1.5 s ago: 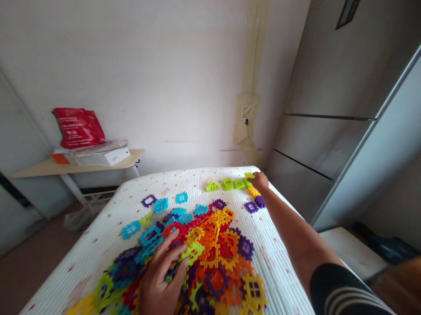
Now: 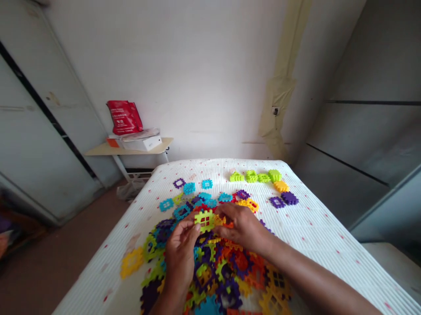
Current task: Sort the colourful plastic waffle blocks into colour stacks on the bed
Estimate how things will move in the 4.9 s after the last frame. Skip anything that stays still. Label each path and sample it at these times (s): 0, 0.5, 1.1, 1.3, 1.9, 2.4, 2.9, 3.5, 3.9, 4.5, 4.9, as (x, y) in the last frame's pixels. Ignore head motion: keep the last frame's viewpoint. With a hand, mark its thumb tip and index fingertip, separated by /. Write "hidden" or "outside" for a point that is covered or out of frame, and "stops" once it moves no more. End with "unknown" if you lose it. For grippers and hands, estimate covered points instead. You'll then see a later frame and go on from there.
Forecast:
lime green window waffle block: (205, 220) (205, 220) (263, 175) stops
solid light blue waffle block: hidden hidden hidden hidden hidden hidden hidden (207, 193) (218, 209) (222, 231) (223, 234)
left hand: (199, 225)/(194, 226) (203, 229)/(200, 227) (199, 225)/(198, 222) (198, 225)/(198, 222) (198, 226)/(197, 223) (192, 224)/(192, 223) (201, 195)/(205, 193) (204, 196)/(208, 187) (221, 216)/(212, 198) (221, 242)/(216, 219) (218, 238)/(215, 218)
right hand: (217, 228)/(215, 218) (205, 237)/(205, 208) (261, 177)/(264, 175) (263, 177)/(265, 176) (262, 177)/(265, 178) (251, 201)/(252, 205) (260, 217)/(258, 221) (258, 217)/(256, 220) (259, 215)/(257, 220) (258, 214)/(255, 219) (228, 251)/(229, 229)

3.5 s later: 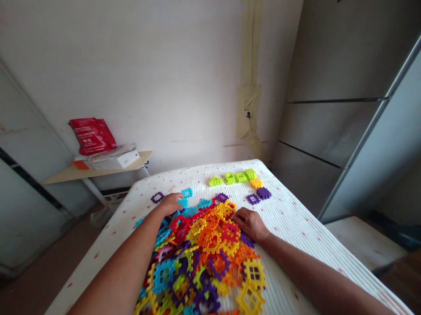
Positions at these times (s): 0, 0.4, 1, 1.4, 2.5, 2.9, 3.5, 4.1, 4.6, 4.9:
solid light blue waffle block: (184, 203) (187, 218) (192, 238) (191, 241) (272, 203) (272, 204) (271, 205) stops
pile of colourful waffle blocks: (199, 249) (199, 249) (199, 249) (199, 249) (199, 249) (199, 249) (199, 249) (199, 249) (193, 261) (191, 264)
left hand: (182, 207)/(186, 197) (193, 225)/(186, 207) (194, 251)/(189, 228) (190, 247)/(188, 227) (189, 249)/(184, 229) (190, 249)/(185, 229) (190, 249)/(188, 230) (187, 250)/(188, 233) (106, 251)/(100, 250) (108, 254)/(108, 253)
right hand: (234, 217)/(233, 221) (235, 215)/(235, 220) (233, 215)/(232, 220) (200, 258)/(200, 235) (273, 208)/(275, 203) (273, 209)/(276, 205) (271, 208)/(275, 206) (250, 201)/(251, 197) (213, 200)/(211, 198) (205, 204)/(204, 205)

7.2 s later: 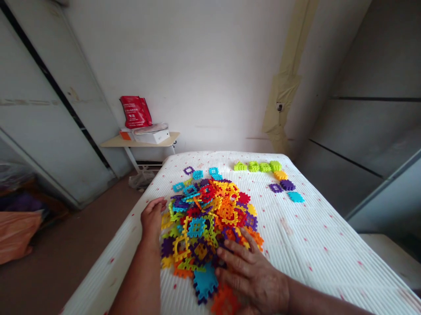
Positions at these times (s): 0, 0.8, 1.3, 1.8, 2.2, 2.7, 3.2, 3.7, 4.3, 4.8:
solid light blue waffle block: (217, 178) (217, 178) (217, 178) (218, 176) (218, 175) (219, 178) (213, 184) (214, 185) (215, 189) (219, 191)
left hand: (163, 202)/(163, 198) (165, 203)/(166, 199) (186, 178)/(189, 177) (222, 176)/(219, 175) (217, 178)/(218, 176) (218, 174)/(214, 178) (213, 185)/(208, 179) (212, 186)/(209, 179) (214, 187)/(208, 186) (216, 188)/(212, 185)
right hand: outside/(217, 273) (224, 304)/(206, 281) (257, 205)/(252, 194) (259, 200)/(254, 195) (259, 201)/(253, 194) (260, 199)/(253, 196) (260, 199)/(253, 198) (259, 199)/(253, 200) stops

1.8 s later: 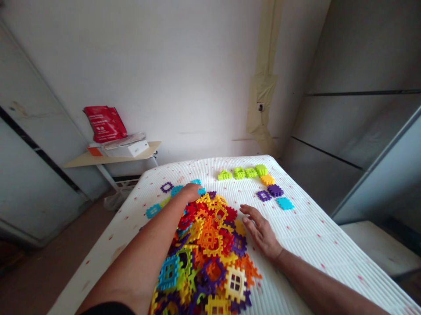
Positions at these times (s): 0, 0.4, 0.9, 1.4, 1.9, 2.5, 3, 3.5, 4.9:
solid light blue waffle block: (201, 191) (200, 190) (196, 199) (189, 209) (190, 210) (191, 215) (195, 217) (199, 218) (284, 201)
left hand: (205, 190)/(202, 189) (198, 194)/(200, 191) (193, 196)/(191, 199) (187, 211)/(183, 202) (186, 212)/(185, 201) (190, 214)/(183, 211) (192, 214)/(188, 209) (195, 217)/(186, 219) (196, 214)/(195, 214)
right hand: (246, 219)/(239, 211) (245, 221)/(238, 211) (246, 218)/(239, 214) (246, 217)/(239, 215) (246, 218)/(239, 218) (245, 219)/(238, 219) (245, 219)/(238, 219) (215, 236)/(217, 216) (285, 205)/(289, 201)

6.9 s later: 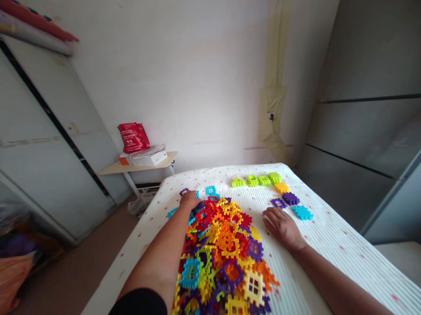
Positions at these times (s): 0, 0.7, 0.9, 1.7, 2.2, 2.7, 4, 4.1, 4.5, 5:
light blue window waffle block: hidden (195, 201) (199, 222) (210, 229) (219, 233) (223, 231) (287, 217) stops
light blue window waffle block: (196, 193) (190, 192) (194, 209) (198, 220) (208, 225) (211, 228) stops
left hand: (200, 198)/(197, 194) (193, 193)/(193, 192) (197, 212)/(196, 209) (203, 223)/(197, 216) (213, 227)/(209, 220) (218, 231)/(215, 222) (211, 233)/(208, 230) (211, 235)/(208, 227) (211, 235)/(210, 238) (212, 233)/(203, 216)
right hand: (265, 218)/(261, 217) (265, 218)/(262, 220) (266, 218)/(263, 220) (264, 217)/(261, 217) (222, 248)/(225, 224) (225, 244)/(226, 218) (287, 222)/(291, 219) stops

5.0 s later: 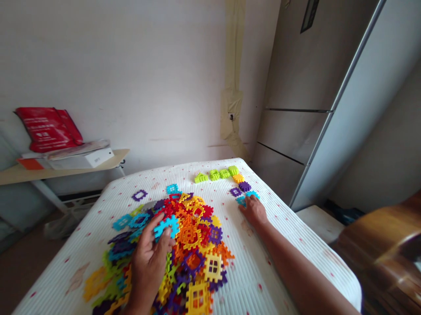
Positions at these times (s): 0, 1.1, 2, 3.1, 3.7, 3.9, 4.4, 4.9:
light blue window waffle block: (167, 227) (174, 230) (186, 230) (242, 200) stops
left hand: (170, 231)/(161, 216) (169, 230)/(168, 219) (180, 231)/(174, 225) (176, 232)/(174, 225) (178, 232)/(176, 225) (169, 227)/(171, 223) (165, 189)/(168, 187) (178, 191)/(175, 187)
right hand: (242, 205)/(245, 204) (180, 258)/(185, 222) (191, 242)/(190, 216) (245, 204)/(245, 203) (244, 205)/(246, 205) (239, 200)/(238, 198) (221, 212)/(218, 214) (220, 213)/(218, 216)

